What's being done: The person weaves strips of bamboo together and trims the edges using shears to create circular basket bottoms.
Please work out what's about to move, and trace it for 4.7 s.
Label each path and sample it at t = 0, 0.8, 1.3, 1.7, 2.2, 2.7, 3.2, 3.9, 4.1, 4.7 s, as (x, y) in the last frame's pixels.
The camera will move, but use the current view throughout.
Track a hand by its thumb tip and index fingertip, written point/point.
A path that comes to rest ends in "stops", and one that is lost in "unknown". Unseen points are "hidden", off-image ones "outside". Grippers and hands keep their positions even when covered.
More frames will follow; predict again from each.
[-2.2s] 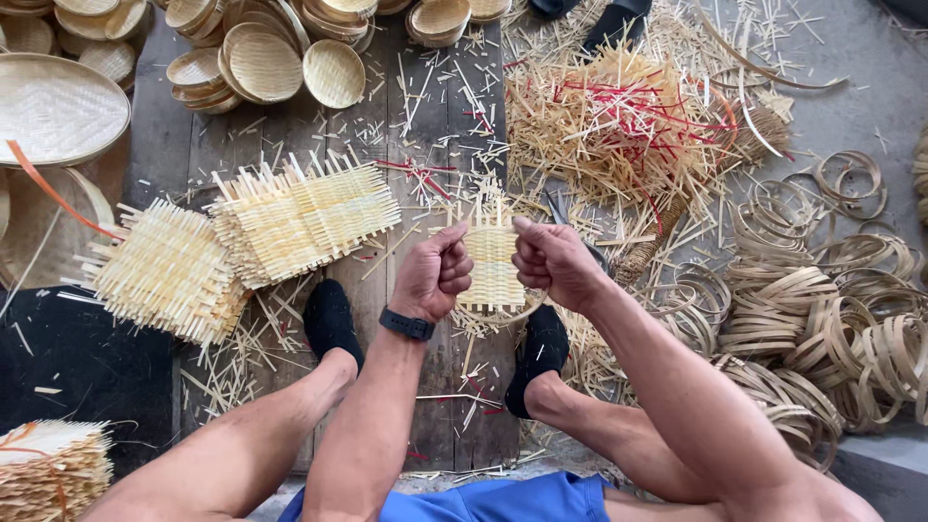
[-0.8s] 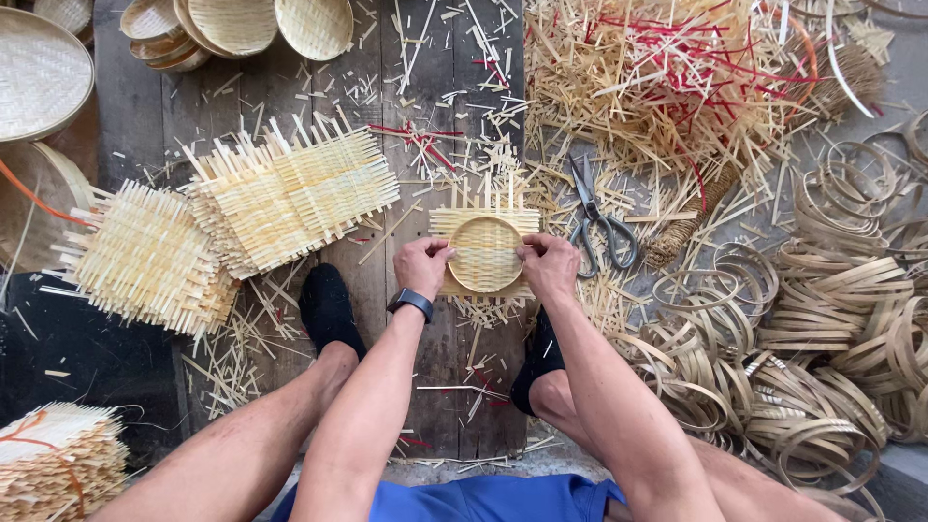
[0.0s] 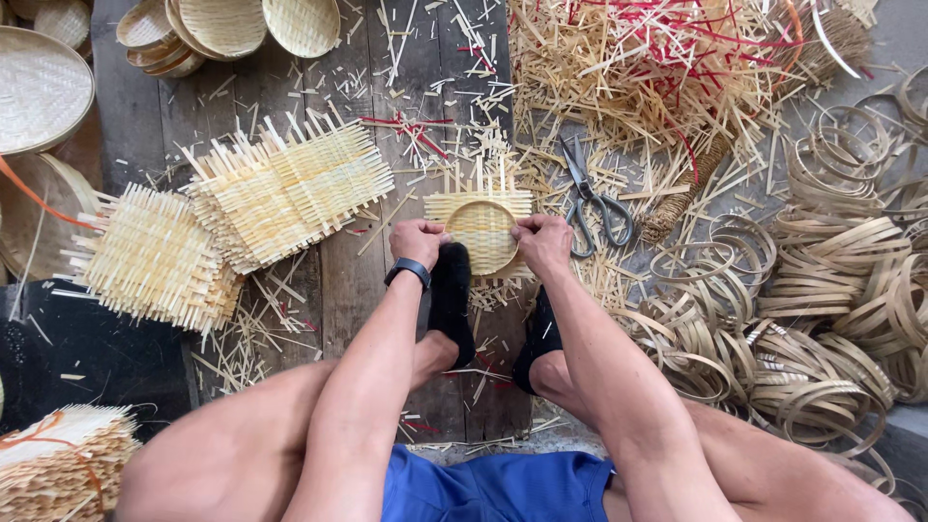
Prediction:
woven bamboo mat: (480, 235) (480, 235) (499, 222) (490, 227) (489, 232) (494, 225) (506, 227) (490, 208) (496, 212) (498, 212)
bamboo rim ring: (481, 238) (481, 238) (496, 230) (490, 231) (490, 235) (487, 230) (497, 237) (486, 222) (493, 225) (496, 226)
metal shears: (590, 200) (590, 200) (590, 200) (590, 200) (590, 200) (590, 200) (581, 209) (585, 273) (564, 262) (566, 249)
left hand: (446, 236)/(440, 228) (448, 239)/(440, 234) (490, 199)/(491, 192) (485, 195)/(484, 197) (486, 203)/(482, 201) (486, 247)/(497, 242) (494, 261)/(506, 226) (503, 239)/(474, 217) (505, 240)/(481, 217) (509, 242)/(489, 218)
right hand: (515, 230)/(519, 222) (517, 226)/(522, 223) (483, 263)/(479, 277) (513, 208)/(519, 218) (515, 214)/(518, 218) (687, 205)/(702, 203) (585, 253)/(606, 227) (574, 292)/(597, 276) (556, 282)/(588, 272) (569, 264)/(595, 258)

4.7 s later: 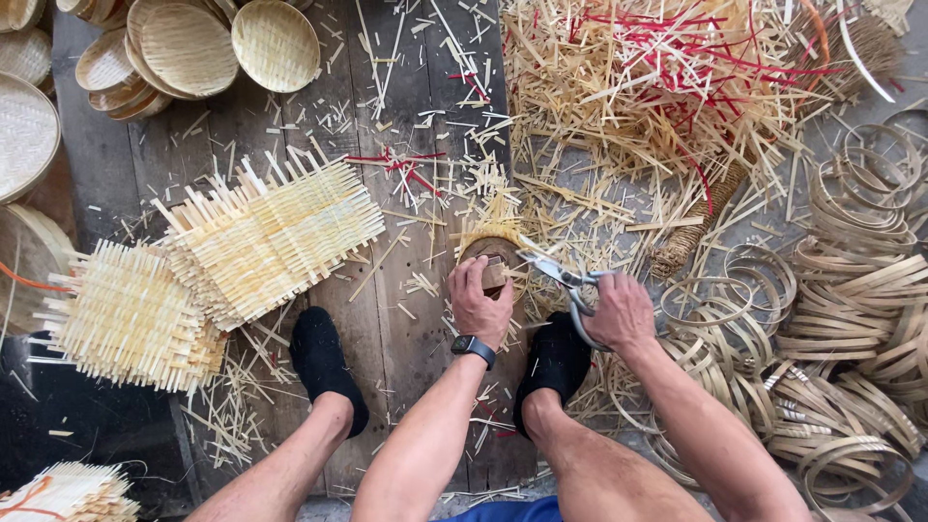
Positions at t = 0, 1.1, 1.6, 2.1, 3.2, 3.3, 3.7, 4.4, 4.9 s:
woven bamboo mat: (493, 254) (498, 274) (488, 275) (487, 278) (482, 275) (486, 277) (484, 281) (492, 295) (493, 296)
bamboo rim ring: (493, 265) (498, 281) (487, 279) (486, 281) (481, 275) (485, 277) (483, 281) (492, 295) (493, 296)
metal shears: (570, 283) (556, 265) (556, 264) (551, 267) (556, 263) (544, 265) (574, 258) (592, 246) (592, 246)
round wooden mold with block handle: (492, 268) (497, 281) (489, 278) (489, 281) (482, 279) (486, 281) (484, 287) (494, 298) (492, 295)
left hand: (507, 281)/(485, 257) (489, 297)/(498, 262) (484, 301)/(502, 265) (487, 300)/(496, 263) (467, 298)/(484, 267) (468, 297)/(489, 271) (466, 301)/(489, 273) (471, 282)/(465, 275) (464, 304)/(471, 302)
right hand: (574, 299)/(602, 292) (580, 272)/(601, 257) (585, 268)/(597, 258) (582, 272)/(596, 263) (564, 278)/(594, 256) (554, 279)/(585, 254) (588, 269)/(610, 269) (514, 274)/(518, 273) (524, 302)/(526, 304)

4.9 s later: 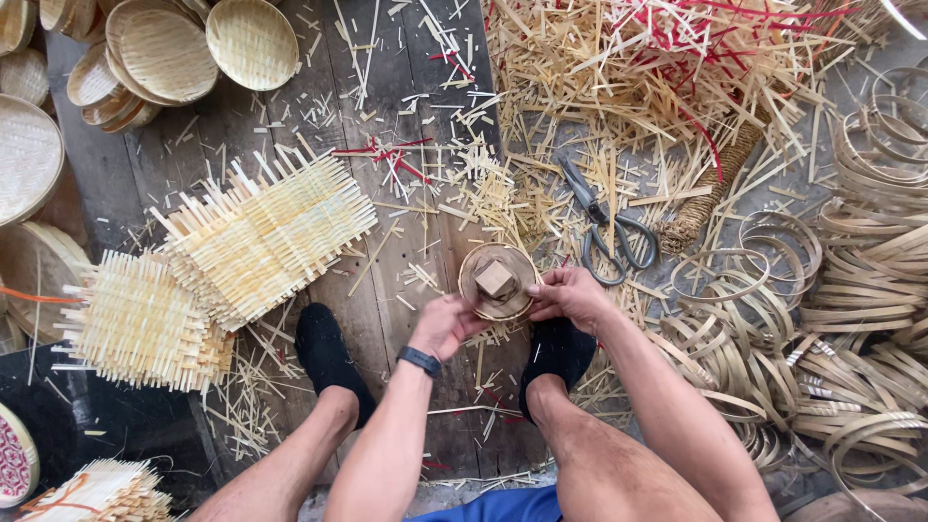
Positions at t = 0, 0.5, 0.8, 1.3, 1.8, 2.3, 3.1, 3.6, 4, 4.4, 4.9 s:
woven bamboo mat: (497, 281) (483, 280) (483, 281) (369, 190) outside stops
bamboo rim ring: (497, 281) (482, 281) (479, 281) (364, 192) outside stops
round wooden mold with block handle: (496, 280) (492, 286) (502, 292) (524, 289) (479, 285) (466, 277) hidden hidden hidden hidden hidden
woven bamboo mat: (307, 215) (307, 215) (307, 215) (307, 215) (307, 215) (304, 214) (467, 279) (461, 274) (486, 276) stops
bamboo rim ring: hidden hidden hidden hidden hidden hidden hidden hidden hidden (809, 237) (803, 296)
left hand: (468, 291)/(476, 288) (470, 299)/(472, 289) (481, 274)/(482, 263) (324, 184)/(343, 181) (460, 266)/(463, 270) (313, 255)/(307, 236) (451, 342)/(460, 316) (432, 281)/(424, 268) (422, 267)/(390, 247) (573, 418)/(583, 378) outside/(567, 494)
right hand: (529, 285)/(532, 287) (514, 285)/(531, 274) (490, 303)/(510, 283) (530, 290)/(525, 292) (508, 271)/(488, 273) (490, 278)/(487, 284) (502, 271)/(501, 257) (490, 269)/(500, 251) (637, 233)/(646, 224) (783, 256)/(803, 252) (775, 286)/(782, 281)

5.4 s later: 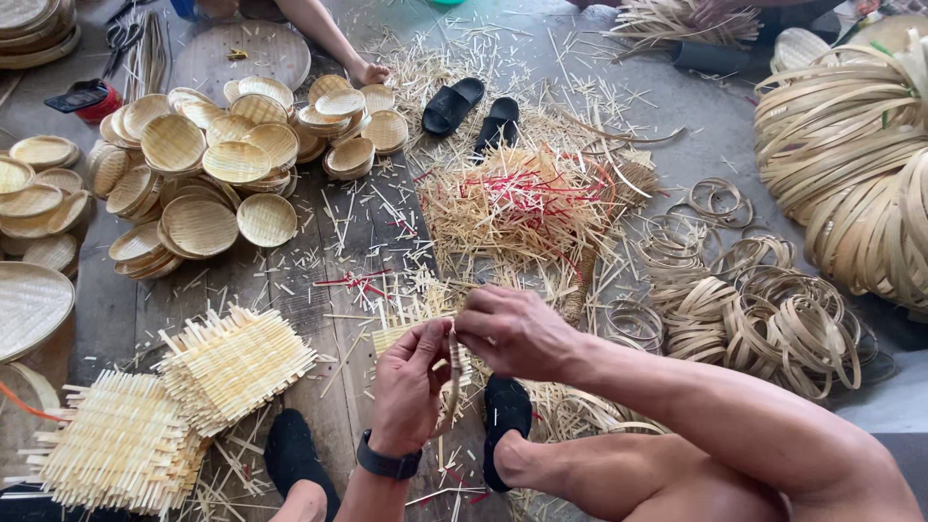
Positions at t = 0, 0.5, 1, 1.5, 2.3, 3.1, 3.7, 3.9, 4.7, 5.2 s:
bamboo rim ring: (451, 381) (485, 397) (484, 402) (417, 328) (421, 353) (421, 350) (417, 352) (419, 354) (416, 354) (426, 347)
left hand: (437, 331)/(450, 323) (437, 351)/(436, 318) (411, 309)/(441, 359) (360, 310)/(391, 320) (380, 313)/(379, 334) (393, 357)/(386, 351) (387, 357)/(382, 351) (391, 359)/(383, 355) (389, 363)/(381, 361) (417, 321)/(414, 312)
right hand: (465, 342)/(463, 328) (464, 355)/(463, 340) (447, 369)/(448, 356) (434, 300)/(425, 301) (429, 294)/(451, 319) (446, 334)/(450, 329) (444, 339)/(445, 330) (445, 340)/(447, 332) (443, 340)/(446, 335) (424, 376)/(423, 391)

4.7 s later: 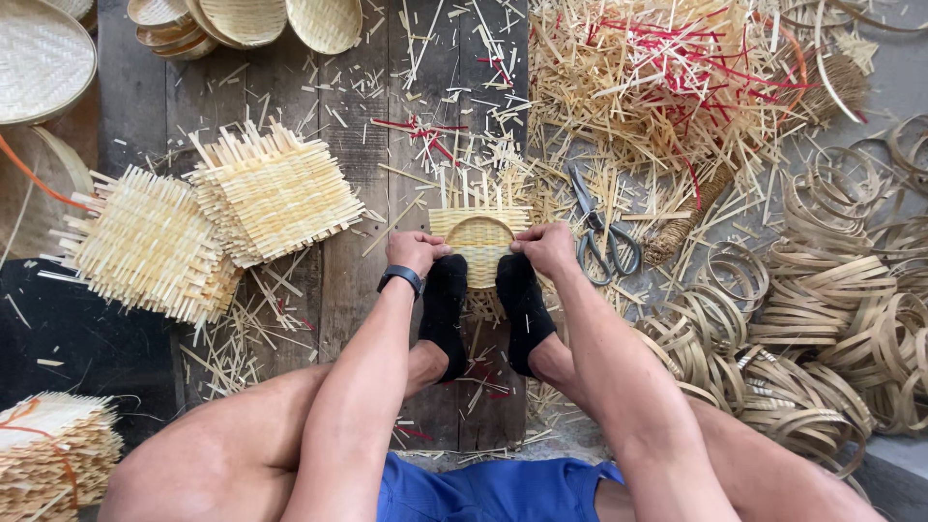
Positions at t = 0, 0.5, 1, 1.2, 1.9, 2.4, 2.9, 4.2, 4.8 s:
metal shears: (599, 228) (599, 228) (599, 228) (599, 228) (599, 228) (583, 236) (582, 285) (548, 258) (552, 258)
round wooden mold with block handle: hidden hidden hidden hidden (494, 245) (490, 249) (489, 219) (502, 240) (494, 243)
woven bamboo mat: (480, 246) (497, 242) (494, 235) (491, 241) (503, 218) (504, 235) (502, 201) (513, 228) (502, 231)
bamboo rim ring: (480, 249) (493, 246) (490, 242) (490, 245) (493, 241) (490, 249) (489, 219) (504, 240) (494, 242)
left hand: (447, 248)/(439, 243) (494, 216)/(493, 204) (488, 204)/(481, 209) (489, 208)/(480, 216) (485, 232)/(484, 214) (482, 277)/(496, 246) (494, 233)/(493, 203) (502, 259)/(503, 221) (503, 255)/(485, 225)
right hand: (515, 246)/(519, 239) (481, 275)/(476, 289) (490, 261)/(487, 287) (511, 219)/(516, 226) (648, 187)/(668, 192) (594, 275)/(616, 251) (583, 294)/(599, 297) (569, 267)/(591, 255) (577, 260)/(591, 254)

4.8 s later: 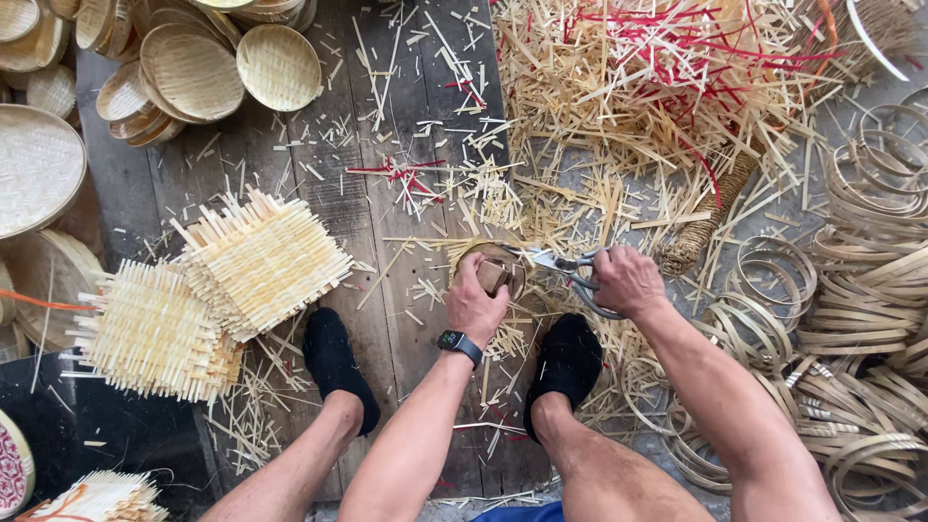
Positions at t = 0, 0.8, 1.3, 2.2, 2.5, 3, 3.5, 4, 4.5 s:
metal shears: (568, 268) (548, 259) (552, 261) (548, 266) (575, 260) (602, 242) stops
round wooden mold with block handle: (492, 274) (487, 275) (483, 277) (485, 279) (484, 279) (497, 292) (498, 290) (489, 293) (492, 324)
woven bamboo mat: (493, 267) (489, 267) (486, 267) (486, 276) (485, 279) (497, 289) (499, 290) (490, 295) (489, 309)
bamboo rim ring: (492, 273) (487, 274) (485, 274) (486, 277) (485, 279) (497, 289) (499, 290) (490, 295) (489, 306)
left hand: (503, 285)/(480, 257) (500, 297)/(501, 265) (493, 295)/(499, 267) (486, 297)/(488, 262) (477, 298)/(490, 265) (475, 273)/(469, 264) (474, 272)/(467, 270) (475, 315)/(481, 314) (491, 315)/(487, 289)
right hand: (592, 275)/(608, 265) (570, 274)/(589, 259) (575, 274)/(597, 259) (561, 280)/(591, 257) (587, 274)/(614, 273) (530, 277)/(537, 269) (526, 269)/(529, 271) (517, 302)/(521, 305) (516, 302)/(506, 287)

